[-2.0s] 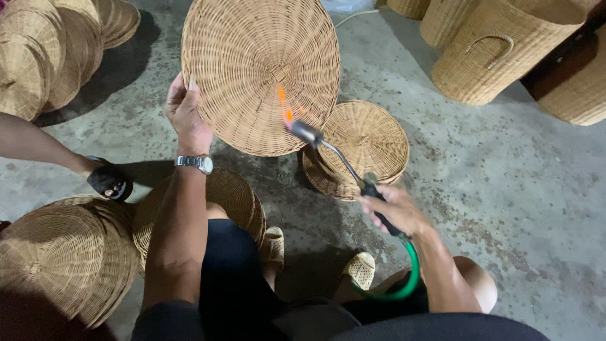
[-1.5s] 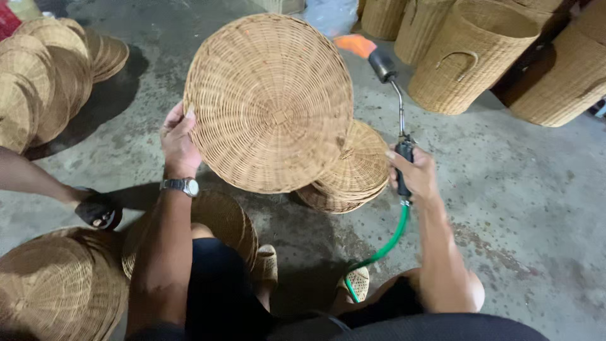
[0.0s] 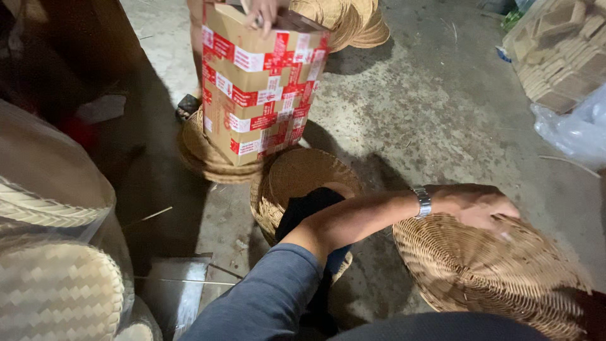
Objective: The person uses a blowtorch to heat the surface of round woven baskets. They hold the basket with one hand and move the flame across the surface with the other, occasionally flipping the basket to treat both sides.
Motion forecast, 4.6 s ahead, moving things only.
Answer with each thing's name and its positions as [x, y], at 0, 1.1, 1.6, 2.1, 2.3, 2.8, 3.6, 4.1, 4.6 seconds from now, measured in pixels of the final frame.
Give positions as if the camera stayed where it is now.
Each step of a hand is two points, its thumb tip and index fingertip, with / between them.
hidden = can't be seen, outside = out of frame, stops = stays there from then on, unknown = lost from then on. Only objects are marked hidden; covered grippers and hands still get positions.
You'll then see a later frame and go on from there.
blowtorch with green hose: hidden hidden hidden hidden hidden [504, 264] [487, 285] [473, 289] [495, 287]
round woven basket lid: [492, 275] [420, 199] [406, 195] [499, 259] [515, 191] [492, 185] [466, 138] [459, 132] [461, 136]
left hand: [509, 237]/[511, 216] [420, 149]/[419, 146] [405, 150]/[406, 147] [449, 157]/[450, 154] [463, 154]/[466, 153] [443, 151]/[438, 159] [403, 110]/[412, 106] [396, 109]/[402, 108] [395, 110]/[401, 108]
right hand: [464, 182]/[469, 185] [420, 175]/[419, 178] unknown

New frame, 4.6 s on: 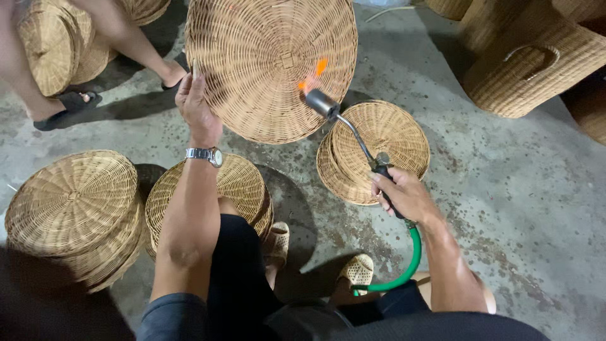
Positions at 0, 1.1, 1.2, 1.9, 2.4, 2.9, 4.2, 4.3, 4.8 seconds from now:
blowtorch with green hose: [379, 166] [391, 150] [385, 159] [382, 154] [375, 129] [353, 165] [474, 166] [468, 162] [418, 138]
round woven basket lid: [272, 59] [279, 70] [280, 70] [286, 88] [296, 99] [296, 78] [381, 141] stops
round woven basket lid: [216, 192] [216, 192] [216, 192] [216, 192] [216, 192] [216, 192] [216, 192] [216, 192] [192, 188]
left hand: [196, 76]/[201, 70] [204, 81]/[208, 76] [204, 80]/[208, 76] [217, 87]/[223, 88] [237, 89]/[241, 93] [234, 84]/[239, 83] [229, 138]/[217, 124] [195, 161]/[177, 148] [186, 233]/[163, 236]
right hand: [376, 175]/[378, 191] [383, 163]/[384, 177] [381, 166]/[383, 181] [379, 163]/[384, 180] [372, 140]/[375, 154] [352, 180]/[360, 193] [463, 172]/[460, 185] [455, 169]/[454, 182] [410, 143]/[412, 155]

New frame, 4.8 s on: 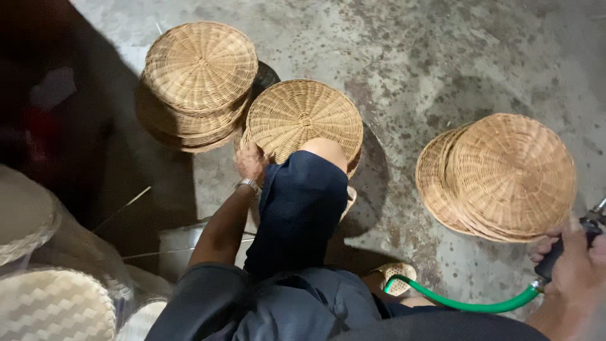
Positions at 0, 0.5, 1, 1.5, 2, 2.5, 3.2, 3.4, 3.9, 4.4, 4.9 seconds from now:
blowtorch with green hose: [589, 225] [564, 215] [496, 211] [543, 207] [555, 220] [551, 229] [529, 232] [534, 235] [493, 253] [492, 221] [527, 254]
round woven basket lid: [305, 123] [306, 116] [469, 59] [499, 103] [492, 96] [500, 68] [495, 53] [498, 48] [490, 24] [496, 26] [497, 31]
left hand: [270, 154]/[252, 145] [276, 116]/[266, 109] [391, 30]/[399, 20] [420, 51]/[424, 46] [406, 44]/[411, 39] [391, 29]/[396, 21] [381, 22]/[384, 15] [381, 21]/[383, 11] [373, 11]/[376, 6] [378, 16]/[380, 7] [378, 14]/[380, 5]
right hand: [570, 223]/[561, 238] [544, 217]/[538, 227] [483, 225]/[476, 234] [520, 210]/[508, 224] [535, 223]/[520, 236] [534, 236]/[520, 248] [515, 240]/[501, 252] [516, 243]/[503, 255] [479, 262]/[470, 275] [474, 228]/[463, 241] [512, 261]/[500, 273]

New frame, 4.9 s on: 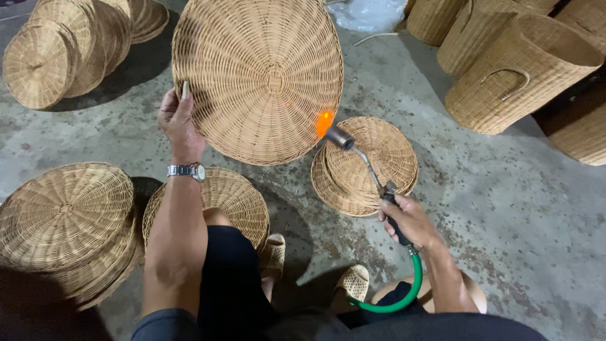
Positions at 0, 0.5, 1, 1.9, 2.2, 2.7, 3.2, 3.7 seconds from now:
blowtorch with green hose: [385, 192] [406, 150] [370, 115] [425, 118] [390, 125] [386, 157] [350, 181] [335, 182]
round woven basket lid: [259, 76] [268, 85] [287, 103] [318, 118] [336, 175] [304, 139] [274, 76] [258, 69]
left hand: [186, 94]/[184, 87] [197, 97]/[197, 87] [220, 101]/[223, 95] [239, 111]/[210, 83] [315, 158]/[309, 117] [271, 118]/[263, 129] [215, 93]/[219, 101] [192, 95]/[195, 87]
right hand: [381, 203]/[383, 215] [401, 158]/[401, 174] [364, 126]/[371, 142] [397, 134]/[407, 133] [372, 149]/[392, 140] [379, 169]/[376, 179] [346, 194]/[347, 202] [332, 194]/[339, 209]

